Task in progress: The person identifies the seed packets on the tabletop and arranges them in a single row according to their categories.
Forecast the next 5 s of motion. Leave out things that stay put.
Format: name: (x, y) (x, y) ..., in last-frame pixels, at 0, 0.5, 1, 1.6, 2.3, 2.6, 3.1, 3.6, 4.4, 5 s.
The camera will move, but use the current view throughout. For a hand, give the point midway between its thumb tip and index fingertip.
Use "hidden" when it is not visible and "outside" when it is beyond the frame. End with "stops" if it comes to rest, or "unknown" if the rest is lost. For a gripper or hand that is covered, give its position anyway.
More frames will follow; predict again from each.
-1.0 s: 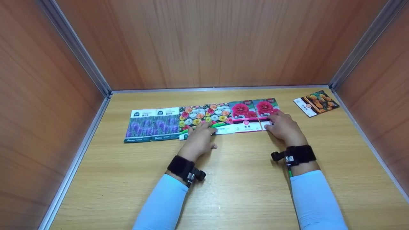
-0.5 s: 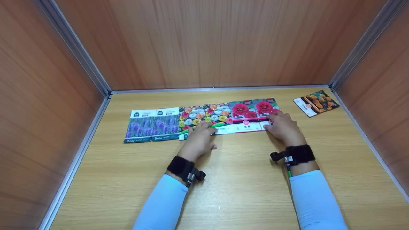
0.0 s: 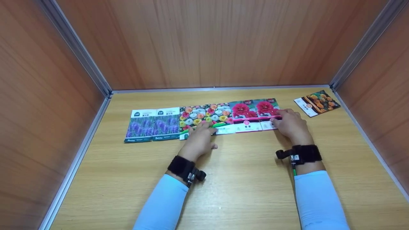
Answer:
orange marigold seed packet: (317, 103) (317, 103) (307, 113) (299, 110) (292, 109) stops
right hand: (272, 115) (295, 114) (306, 120) (298, 118) (289, 119) (290, 120) (289, 121) (290, 122) (292, 119) (292, 117)

